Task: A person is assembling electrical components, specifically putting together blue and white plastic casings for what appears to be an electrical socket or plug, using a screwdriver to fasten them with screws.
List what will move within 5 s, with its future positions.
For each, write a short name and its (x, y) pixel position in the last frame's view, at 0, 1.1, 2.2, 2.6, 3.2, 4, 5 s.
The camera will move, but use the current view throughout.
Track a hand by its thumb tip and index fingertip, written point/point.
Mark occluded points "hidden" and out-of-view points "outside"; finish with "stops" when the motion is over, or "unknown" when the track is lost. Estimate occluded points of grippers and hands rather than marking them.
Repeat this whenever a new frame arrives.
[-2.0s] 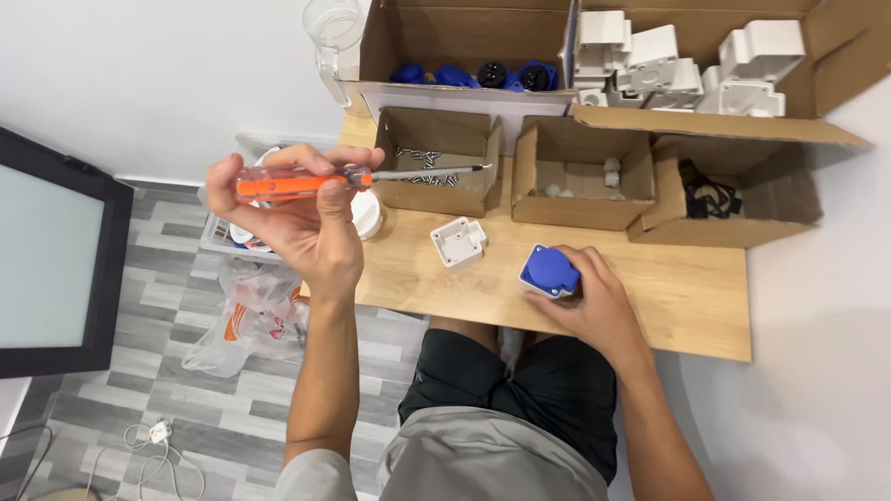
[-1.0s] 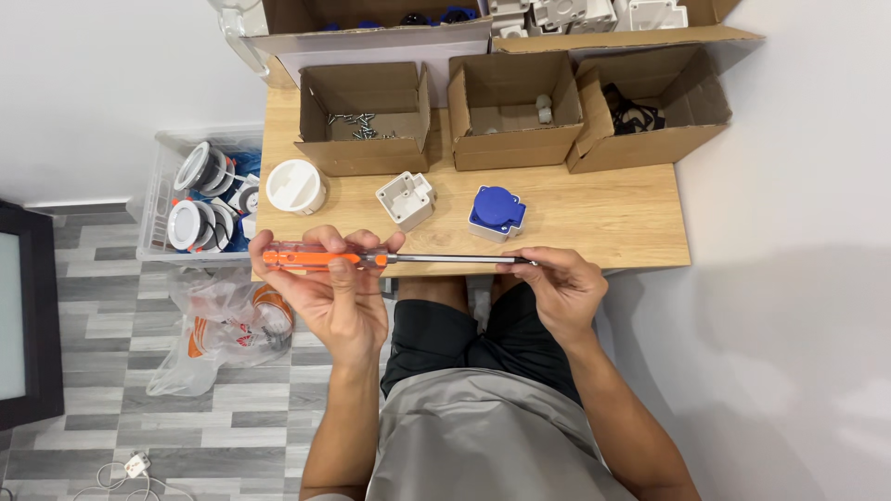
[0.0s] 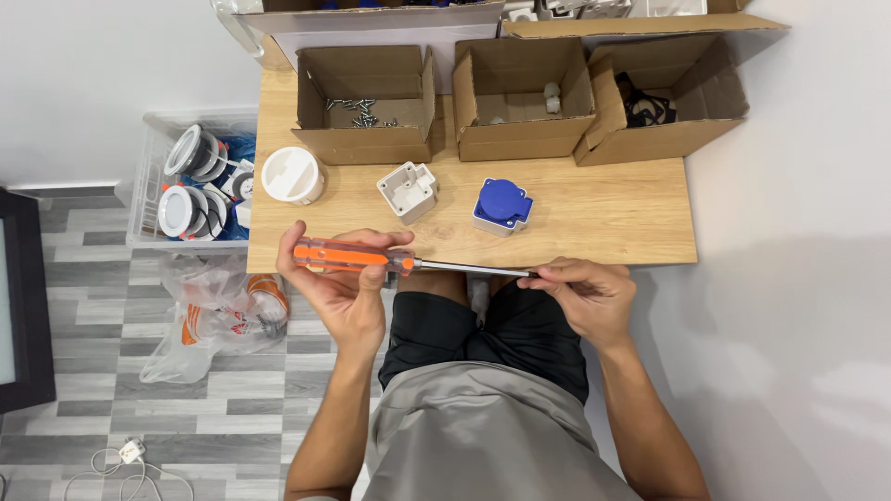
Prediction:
orange-handled screwdriver: (412, 263) (449, 157) (488, 145) (481, 157) (493, 155) (495, 173) hidden
left hand: (378, 259)/(294, 224) (445, 155)/(418, 86) (481, 162)/(511, 94) (505, 112)/(472, 82) (440, 154)/(485, 165) (424, 146)/(489, 171) (474, 148)/(495, 149)
right hand: (531, 283)/(538, 275) (482, 238)/(495, 173) stops

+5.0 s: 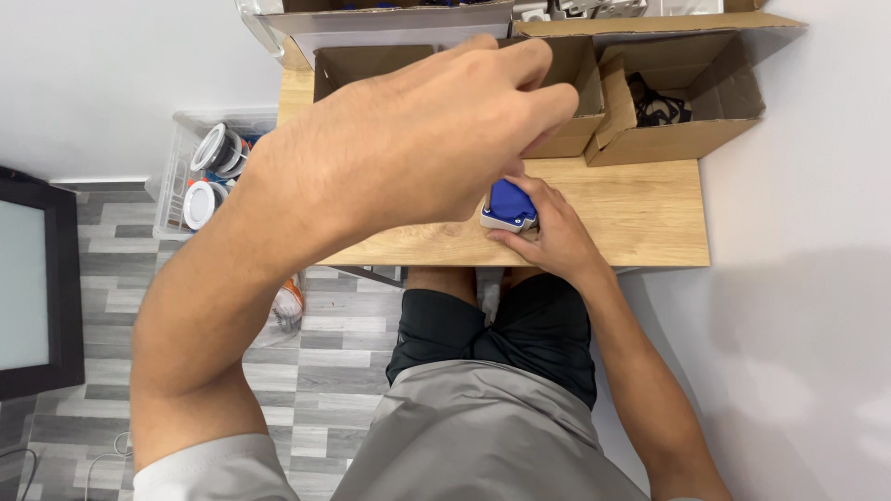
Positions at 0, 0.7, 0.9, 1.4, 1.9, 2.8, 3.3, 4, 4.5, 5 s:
left hand: (476, 149)/(497, 149) (525, 95)/(491, 105) (507, 144)/(502, 133) (458, 152)/(496, 180) (524, 129)/(508, 121) (514, 110)/(477, 103) (431, 147)/(466, 160) (468, 144)/(490, 153) (548, 155)/(508, 68) (467, 162)/(502, 165)

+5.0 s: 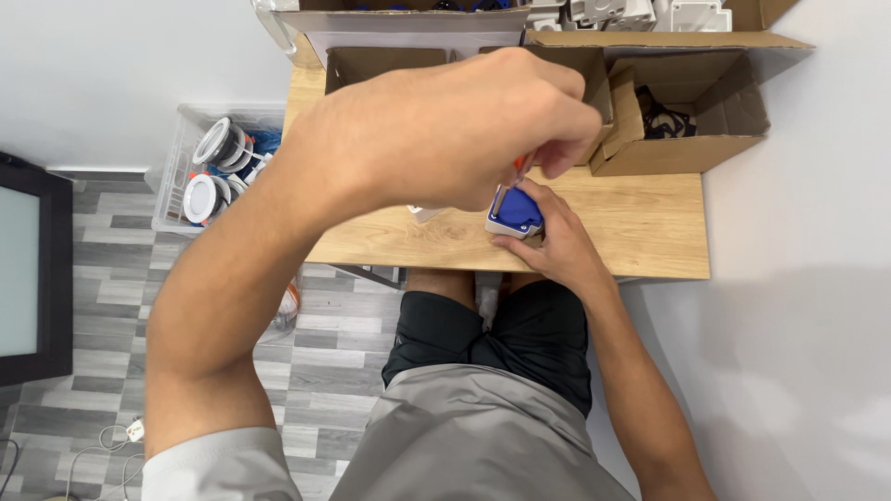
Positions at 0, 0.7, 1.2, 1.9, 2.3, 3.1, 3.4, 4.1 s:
orange-handled screwdriver: (517, 170) (522, 157) (526, 145) (520, 160) (524, 172) (461, 253) (458, 243) (466, 230)
assembled blue and white socket: (515, 213) (516, 213) (515, 219) (515, 220) (517, 220) (544, 202) (563, 194) (554, 196)
left hand: (486, 165)/(522, 169) (513, 152)/(531, 109) (506, 110)/(562, 151) (494, 148)/(537, 121) (507, 149)/(551, 149) (510, 272)/(524, 257) (508, 249)/(521, 237) (523, 228)/(513, 193)
right hand: (495, 242)/(514, 180) (495, 243)/(512, 180) (492, 245)/(517, 190) (495, 246)/(514, 190) (491, 240)/(515, 181) (519, 230)/(569, 173) (532, 221)/(575, 161) (540, 213)/(566, 168)

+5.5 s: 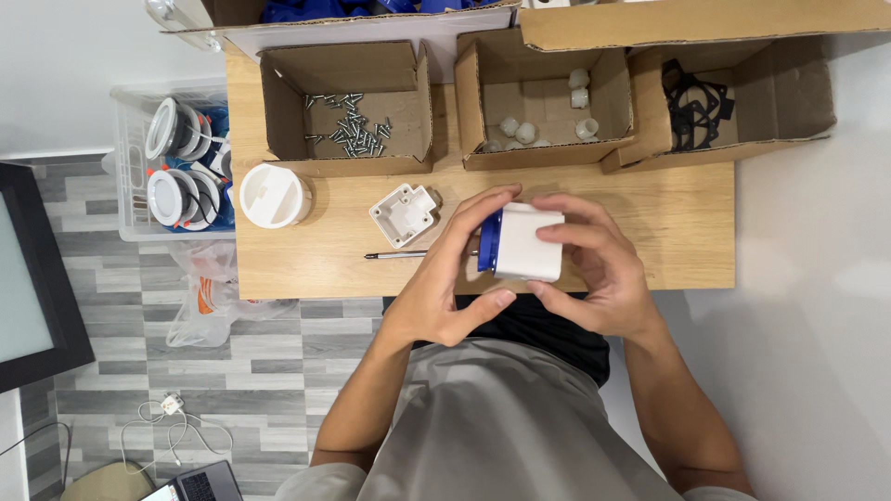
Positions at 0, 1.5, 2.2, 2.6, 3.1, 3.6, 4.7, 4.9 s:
assembled blue and white socket: (521, 242) (515, 261) (502, 340) (544, 311) (524, 281) (520, 250) (485, 268) (403, 279)
left hand: (516, 296)/(508, 194) (527, 291)/(515, 239) (514, 388)/(482, 339) (542, 367)/(502, 264) (526, 327)/(480, 257) (517, 290)/(487, 209) (458, 270)/(482, 217) (376, 294)/(399, 225)
right hand: (532, 283)/(543, 226) (522, 299)/(540, 252) (524, 368)/(531, 288) (549, 347)/(580, 313) (559, 331)/(574, 216) (536, 284)/(557, 214) (499, 316)/(534, 255) (535, 284)/(557, 236)

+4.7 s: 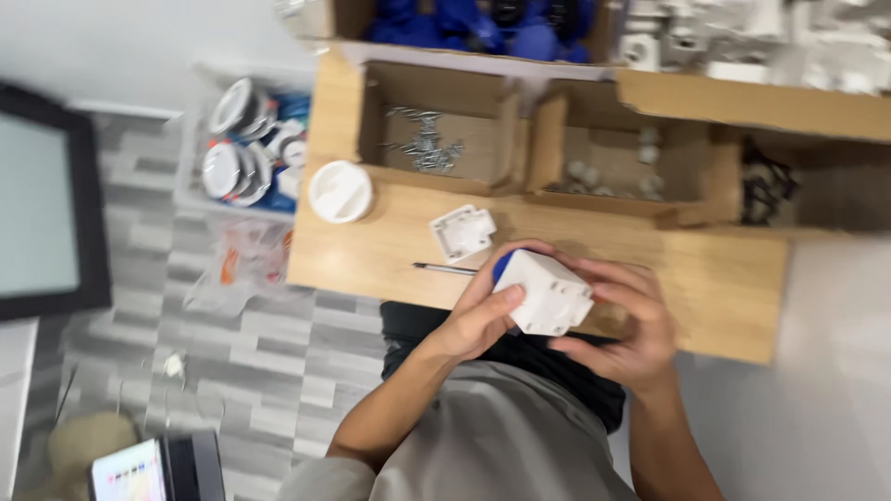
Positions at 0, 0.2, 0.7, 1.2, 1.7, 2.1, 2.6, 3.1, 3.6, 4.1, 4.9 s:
assembled blue and white socket: (542, 291) (472, 286) (218, 145) (285, 176) hidden hidden hidden hidden hidden hidden hidden
left hand: (515, 287)/(543, 242) (448, 295)/(475, 235) (191, 146)/(193, 137) (265, 155)/(258, 164) outside (768, 172)/(781, 153) unknown
right hand: (546, 340)/(595, 287) (585, 315)/(616, 273) (605, 285)/(634, 257) (593, 287)/(620, 252) (597, 280)/(617, 256) (607, 277)/(627, 254) (613, 277)/(627, 254) (609, 272)/(625, 254) (602, 272)/(617, 250) (568, 300)/(574, 284) (764, 232)/(783, 220)

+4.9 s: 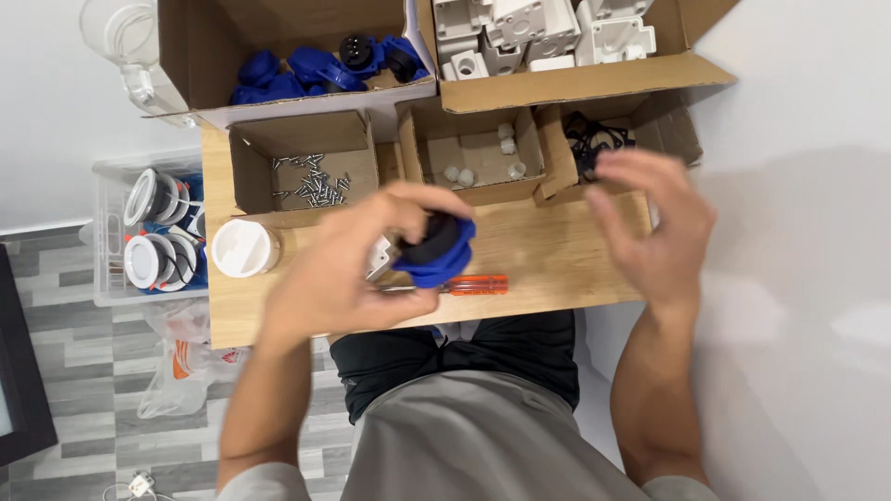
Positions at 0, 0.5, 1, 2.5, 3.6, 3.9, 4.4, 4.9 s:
blue socket cover with black core: (434, 248) (473, 247) stops
black rubber gasket: hidden hidden hidden (516, 268) (473, 254) stops
left hand: (440, 286)/(411, 241) (489, 265)/(476, 246) (495, 268)/(476, 238) (416, 324)/(414, 311) (458, 270)/(461, 266) (461, 265)/(462, 263) (466, 265)/(461, 256) (474, 269)/(461, 240)
right hand: (585, 188)/(594, 174) (580, 153)/(578, 138) (585, 153)/(581, 150) (512, 264)/(517, 263) (495, 253)/(488, 251) (494, 249)/(487, 243) (492, 249)/(486, 246) (491, 251)/(484, 250)

